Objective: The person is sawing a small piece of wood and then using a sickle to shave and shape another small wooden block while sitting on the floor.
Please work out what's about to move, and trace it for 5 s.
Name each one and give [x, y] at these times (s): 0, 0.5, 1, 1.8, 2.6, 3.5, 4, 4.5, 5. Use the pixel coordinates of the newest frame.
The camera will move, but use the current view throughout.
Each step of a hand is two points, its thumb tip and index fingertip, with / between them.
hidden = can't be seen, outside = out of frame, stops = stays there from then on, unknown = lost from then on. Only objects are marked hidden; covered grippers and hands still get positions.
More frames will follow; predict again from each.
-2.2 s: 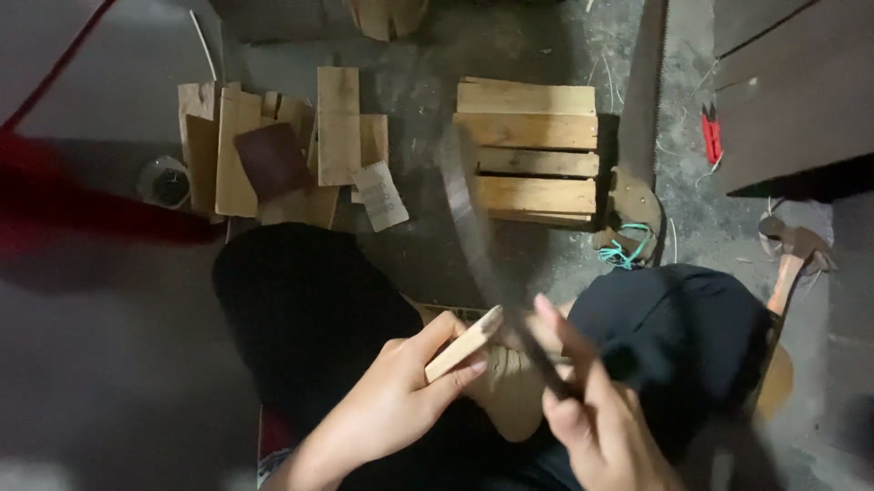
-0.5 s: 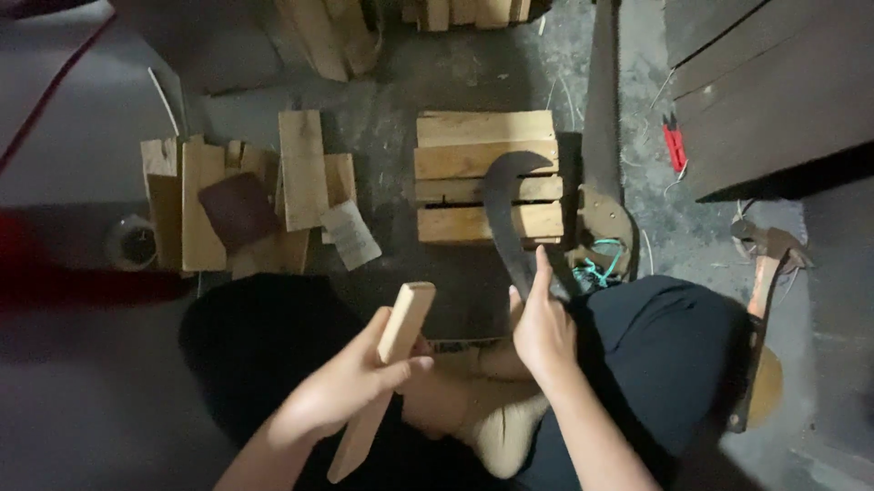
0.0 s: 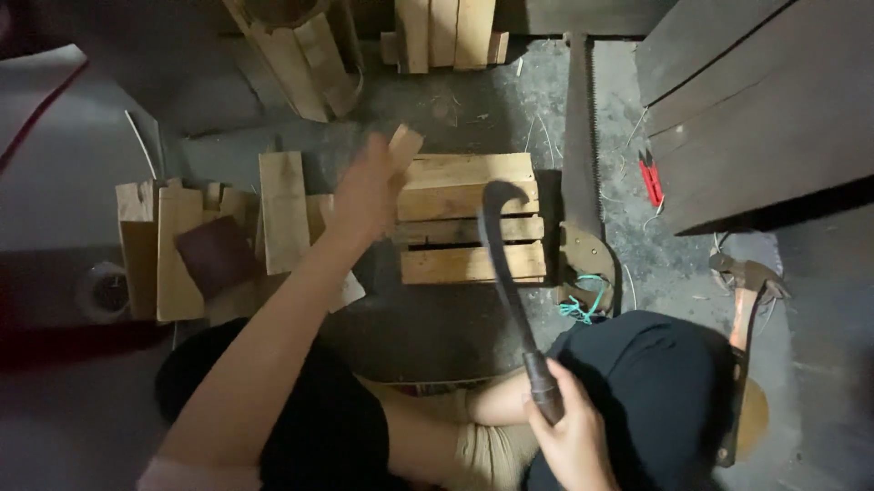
curved sickle with wooden handle: [529, 341] [515, 261] [496, 255] [496, 254] [500, 257] [493, 256] [540, 378] [513, 406] [503, 369]
small pale wooden slat: [371, 177] [393, 171] [397, 173] [397, 173] [398, 165] [395, 176] [406, 399] [403, 452] [391, 466]
left hand: [396, 181]/[383, 160] [446, 207]/[434, 155] [451, 209]/[441, 156] [444, 215]/[444, 157] [445, 194]/[455, 146] [448, 214]/[444, 151] [422, 404]/[401, 398] [389, 404]/[412, 351] [410, 421]/[423, 368]
right hand: [528, 404]/[547, 365] [504, 292]/[508, 287] [492, 276]/[491, 286] [495, 280]/[493, 280] [497, 280]/[499, 282] [488, 278]/[493, 278] [540, 431]/[558, 403] [516, 461]/[540, 428] [481, 400]/[518, 346]

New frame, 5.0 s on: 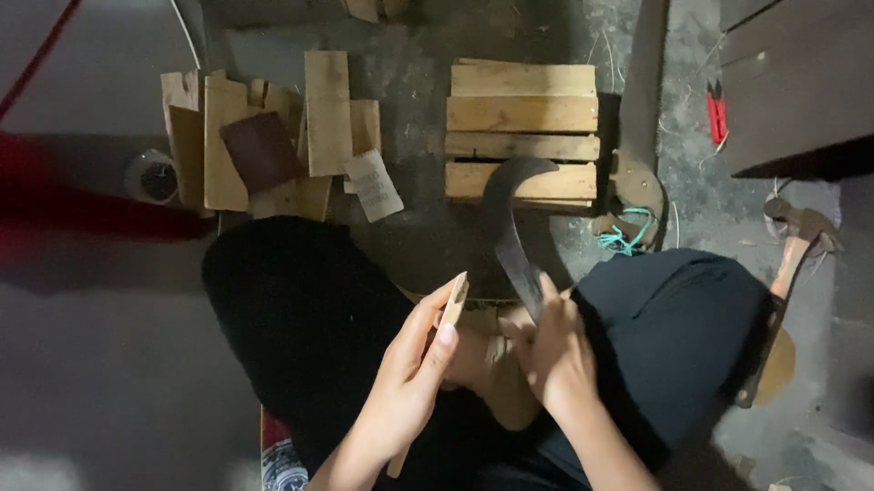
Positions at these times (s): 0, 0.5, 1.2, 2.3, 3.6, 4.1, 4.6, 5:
curved sickle with wooden handle: [533, 297] [543, 304] [509, 424] [493, 394] [504, 426] [499, 430] [489, 397] [504, 353]
small pale wooden slat: [430, 371] [440, 361] [403, 386] [416, 385] [414, 397] [404, 385] [392, 384] [421, 363]
left hand: [453, 330]/[464, 282] [479, 372]/[470, 349] [457, 361]/[462, 333] [460, 355]/[464, 345] [466, 387]/[475, 359] [445, 370]/[451, 355] [456, 368]/[459, 362] [449, 350]/[455, 309]
right hand: [507, 325]/[550, 277] [571, 368]/[550, 321] [532, 443]/[516, 355] [517, 418]/[507, 355] [533, 455]/[514, 362] [527, 451]/[515, 355] [514, 420]/[500, 334] [509, 378]/[522, 307]

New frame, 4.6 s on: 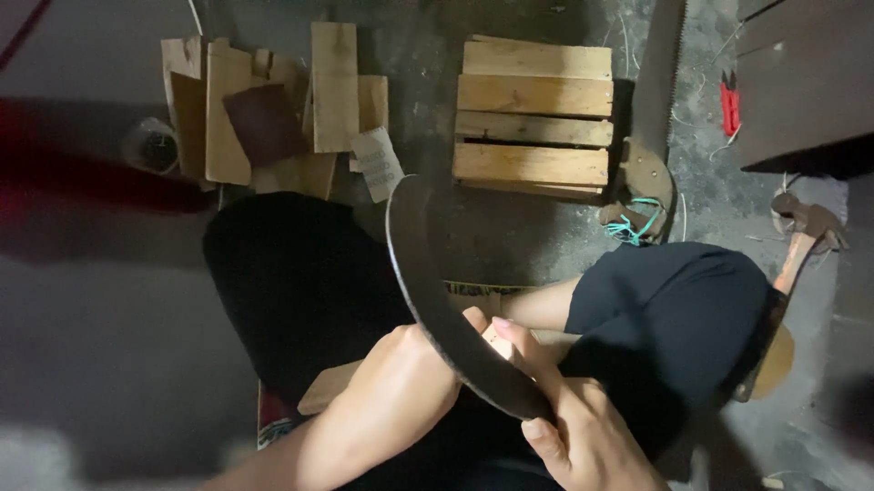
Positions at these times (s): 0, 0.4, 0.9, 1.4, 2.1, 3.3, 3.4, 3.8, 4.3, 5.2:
curved sickle with wooden handle: [503, 389] [519, 345] [510, 314] [670, 303] [550, 239] [553, 253] [554, 247] [551, 270] [618, 227] [550, 145]
small pale wooden slat: [403, 371] [431, 351] [439, 379] [449, 343] [445, 292] [467, 284] [468, 288] [436, 97] [445, 69] [452, 63]
left hand: [469, 358]/[472, 352] [459, 340]/[468, 299] [475, 346]/[474, 328] [482, 355]/[487, 308] [476, 238]/[483, 244] [477, 287]/[473, 262] [479, 294]/[481, 267] [458, 93]/[472, 61] [487, 76]/[488, 50] [492, 70]/[496, 49]
right hand: [530, 413]/[514, 326] [522, 370]/[538, 299] [524, 354]/[551, 278] [687, 321]/[638, 384] [540, 247]/[582, 210] [543, 276]/[559, 228] [543, 269]/[565, 221] [534, 286]/[575, 231] [614, 265]/[600, 226] [553, 167]/[549, 158]

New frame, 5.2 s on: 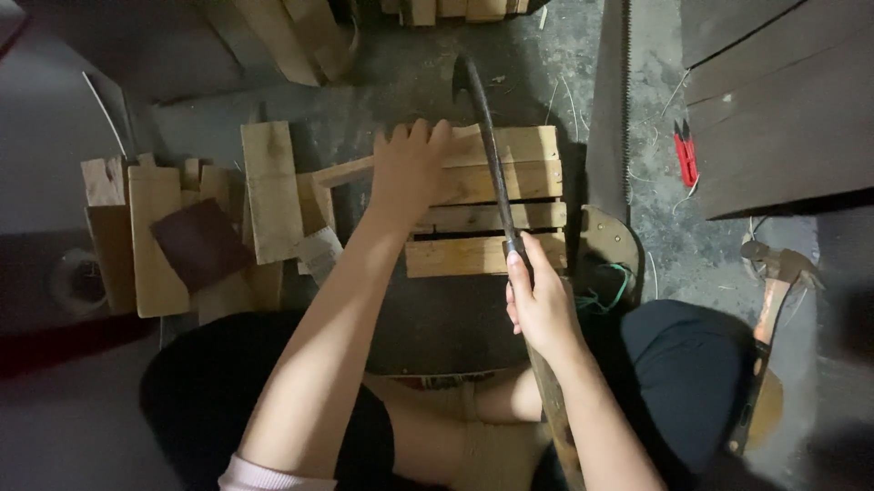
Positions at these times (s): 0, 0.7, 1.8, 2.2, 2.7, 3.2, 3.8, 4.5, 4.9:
curved sickle with wooden handle: [509, 232] [512, 236] [585, 408] [541, 359] [531, 405] [531, 405] [531, 405] [525, 376] [573, 340]
small pale wooden slat: [396, 158] [402, 161] [380, 363] [416, 486] outside outside [431, 458] [335, 448] [368, 210]
left hand: [440, 159]/[440, 141] [438, 162]/[441, 134] [395, 365]/[399, 335] outside/[423, 463] outside/[460, 475] [466, 481]/[472, 460] [470, 459]/[472, 464] [318, 412]/[321, 348] [407, 186]/[407, 164]
right hand: [515, 259]/[511, 242] [517, 259]/[514, 255] [621, 446]/[565, 452] [538, 409]/[562, 385] outside/[479, 464] [505, 468]/[501, 476] [758, 355]/[780, 352] [507, 387]/[544, 325] [564, 360]/[543, 329]

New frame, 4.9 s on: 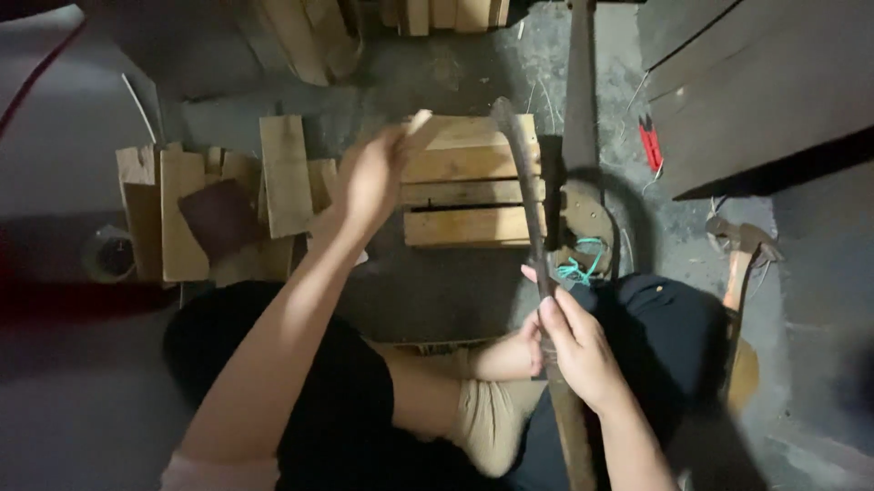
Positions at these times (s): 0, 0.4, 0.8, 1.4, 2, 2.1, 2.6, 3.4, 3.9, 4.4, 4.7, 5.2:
curved sickle with wooden handle: [542, 270] [508, 204] [499, 196] [497, 220] [499, 216] [498, 219] [508, 215] [501, 235] [577, 333] [514, 337] [503, 326] [503, 326]
small pale wooden slat: [371, 177] [397, 145] [400, 146] [396, 137] [398, 133] [397, 137] [401, 123] [400, 151] [410, 289] [424, 391] [444, 396] [451, 403]
left hand: [404, 155]/[405, 139] [434, 135]/[438, 125] [434, 146]/[443, 122] [432, 152]/[440, 120] [439, 136]/[443, 115] [444, 161]/[440, 118] [430, 110]/[442, 101] [432, 153]/[442, 134] [417, 278]/[420, 243] [418, 380]/[430, 344] [450, 405]/[460, 374] [457, 418]/[472, 378]
right hand: [540, 302]/[523, 279] [515, 223]/[498, 230] [501, 209]/[490, 231] [497, 257]/[502, 244] [502, 256]/[502, 249] [502, 259]/[500, 252] [507, 257]/[507, 250] [504, 272]/[501, 280] [576, 389]/[586, 357] [531, 381]/[553, 337] [481, 368]/[477, 347] [484, 384]/[489, 386]

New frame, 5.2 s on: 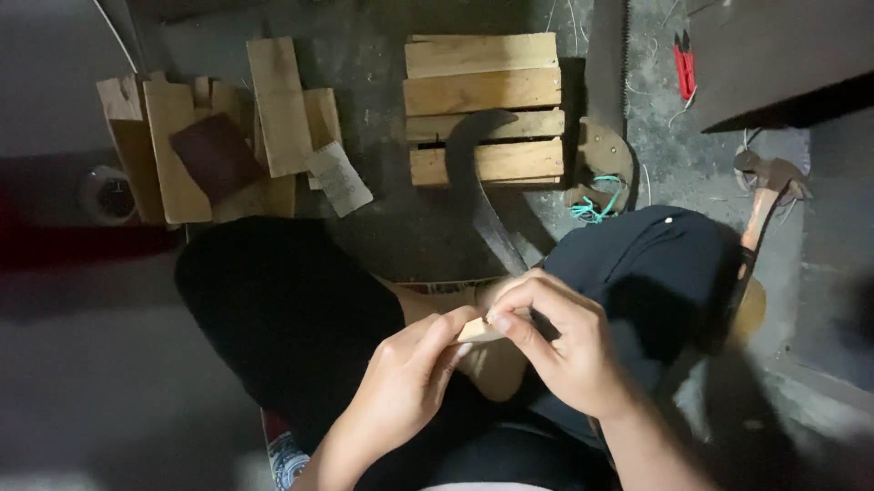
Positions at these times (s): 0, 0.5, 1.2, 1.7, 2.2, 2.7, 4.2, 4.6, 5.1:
curved sickle with wooden handle: [516, 267] [516, 267] [506, 253] [495, 381] [493, 366] [533, 224] [510, 136] stops
small pale wooden slat: [457, 341] [442, 338] [410, 378] [393, 337] [393, 336] [373, 310] [396, 59] stops
left hand: [462, 355]/[479, 316] [475, 344]/[458, 284] [426, 333]/[452, 328] [425, 341]/[422, 325] [430, 337]/[425, 320] [388, 285]/[398, 243] [442, 104]/[431, 36] [457, 89]/[428, 37] [441, 95]/[427, 34]
right hand: [492, 322]/[497, 324] [519, 330]/[546, 306] [496, 268]/[506, 246] [508, 412]/[516, 305] [507, 388]/[510, 296] [521, 241]/[550, 190] [501, 179]/[517, 142] [500, 179]/[516, 144] [493, 173]/[511, 155]

